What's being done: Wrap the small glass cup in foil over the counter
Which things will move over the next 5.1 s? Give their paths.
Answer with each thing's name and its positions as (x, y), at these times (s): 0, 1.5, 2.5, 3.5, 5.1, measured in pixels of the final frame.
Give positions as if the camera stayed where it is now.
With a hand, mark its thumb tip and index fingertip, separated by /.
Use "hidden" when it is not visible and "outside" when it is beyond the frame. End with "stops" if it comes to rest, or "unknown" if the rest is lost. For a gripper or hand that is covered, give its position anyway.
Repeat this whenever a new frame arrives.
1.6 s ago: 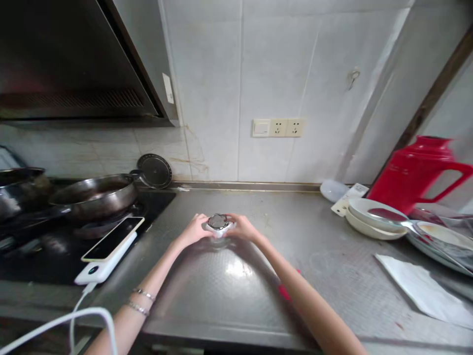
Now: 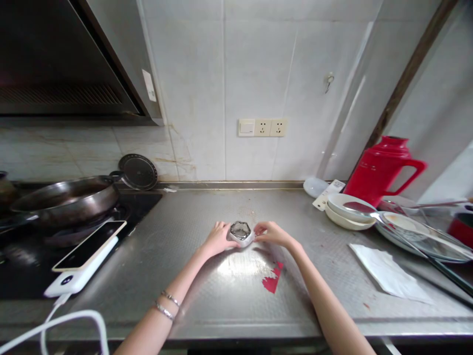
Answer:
small white wipe: (248, 240) (243, 222) (245, 235) stops
left hand: (241, 247)/(235, 225) (235, 226)/(232, 216) (244, 245)/(237, 221) stops
right hand: (254, 241)/(253, 234) (245, 221)/(244, 224) (252, 240)/(237, 239) (250, 242)/(238, 239) (248, 244)/(242, 243)

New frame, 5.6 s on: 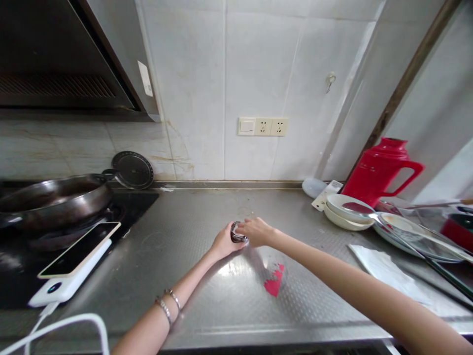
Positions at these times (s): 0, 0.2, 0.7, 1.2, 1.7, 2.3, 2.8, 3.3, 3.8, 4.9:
small white wipe: (240, 235) (243, 236) (239, 228) (255, 207) (242, 222) (242, 219) (239, 223) (238, 225) (243, 231) (240, 228)
right hand: (248, 241)/(241, 237) (249, 241)/(245, 239) (239, 243)/(241, 244) (258, 209)/(256, 213) (245, 221)/(243, 226) (244, 219)/(245, 228) (243, 221)/(243, 228) (242, 226)/(239, 228) (251, 236)/(246, 239) (252, 230)/(245, 231)

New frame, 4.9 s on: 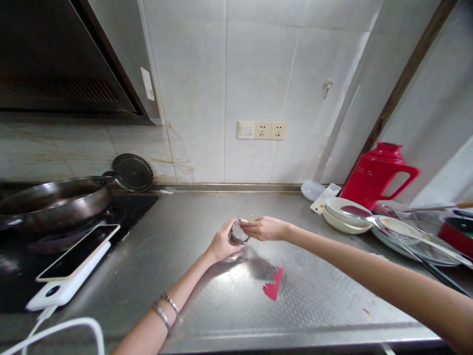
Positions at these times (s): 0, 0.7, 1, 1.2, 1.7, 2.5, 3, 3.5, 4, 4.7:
small clear glass cup: (238, 232) (238, 229) (240, 236) (241, 234) (241, 234) (239, 228) (240, 221) (238, 230) (236, 223) (234, 221)
left hand: (241, 246)/(238, 220) (238, 241)/(235, 218) (241, 251)/(242, 223) (240, 249)/(240, 221) (241, 248)/(239, 221) (240, 241)/(234, 216) (220, 203)/(232, 211) (240, 213)/(246, 222) (233, 210)/(237, 212) (228, 211)/(231, 212)
right hand: (251, 234)/(244, 234) (248, 243)/(240, 245) (251, 243)/(248, 244) (252, 243)/(250, 243) (252, 240)/(246, 238) (248, 240)/(240, 238) (252, 228)/(251, 231) (250, 230)/(253, 232) (254, 232)/(241, 231) (239, 244)/(233, 243)

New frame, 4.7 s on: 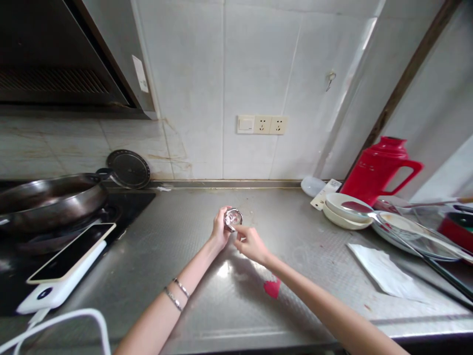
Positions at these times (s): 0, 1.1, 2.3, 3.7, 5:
left hand: (227, 208)/(230, 209) (232, 211)/(239, 218) (215, 201)/(232, 206) (221, 209)/(231, 214) (228, 209)/(232, 211)
right hand: (239, 242)/(232, 241) (244, 234)/(244, 234) (238, 229)/(234, 230) (229, 233)/(226, 231) (236, 241)/(226, 236)

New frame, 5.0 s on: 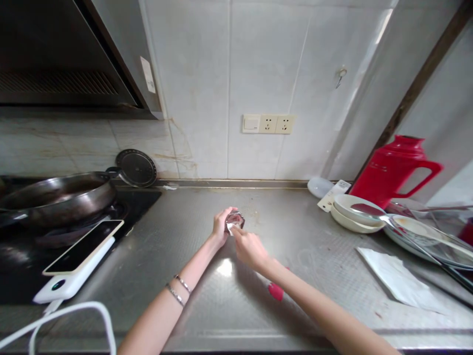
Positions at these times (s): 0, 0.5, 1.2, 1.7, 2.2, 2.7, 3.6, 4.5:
small white wipe: (231, 228) (231, 226) (241, 233) (231, 222) (232, 223) (240, 236) (231, 219) (240, 235)
left hand: (232, 208)/(236, 210) (227, 206)/(238, 206) (241, 216)/(246, 222) (231, 209)/(235, 210) (226, 206)/(232, 206) (231, 207)/(244, 218) (225, 204)/(231, 205) (231, 208)/(243, 215)
right hand: (240, 241)/(230, 236) (239, 234)/(233, 232) (249, 236)/(249, 239) (245, 237)/(235, 235) (234, 229)/(229, 227) (247, 236)/(240, 239) (240, 235)/(231, 231) (246, 237)/(246, 239)

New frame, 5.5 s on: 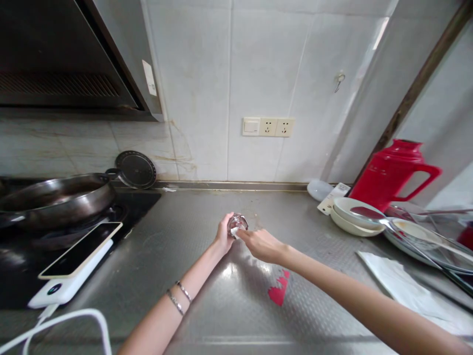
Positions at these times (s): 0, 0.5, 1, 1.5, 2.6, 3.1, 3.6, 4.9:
small white wipe: (234, 232) (236, 228) (238, 238) (239, 231) (232, 226) (239, 224) (240, 240) (243, 224)
left hand: (233, 213)/(239, 216) (230, 213)/(238, 218) (230, 210)/(246, 219) (236, 214)/(243, 220) (226, 214)/(234, 219) (232, 214)/(243, 215) (240, 218)/(252, 226) (234, 213)/(244, 216)
right hand: (249, 241)/(239, 239) (238, 243)/(231, 239) (245, 240)/(246, 242) (251, 234)/(249, 235) (234, 241)/(231, 240) (245, 234)/(241, 231) (251, 239)/(251, 244) (237, 231)/(239, 235)

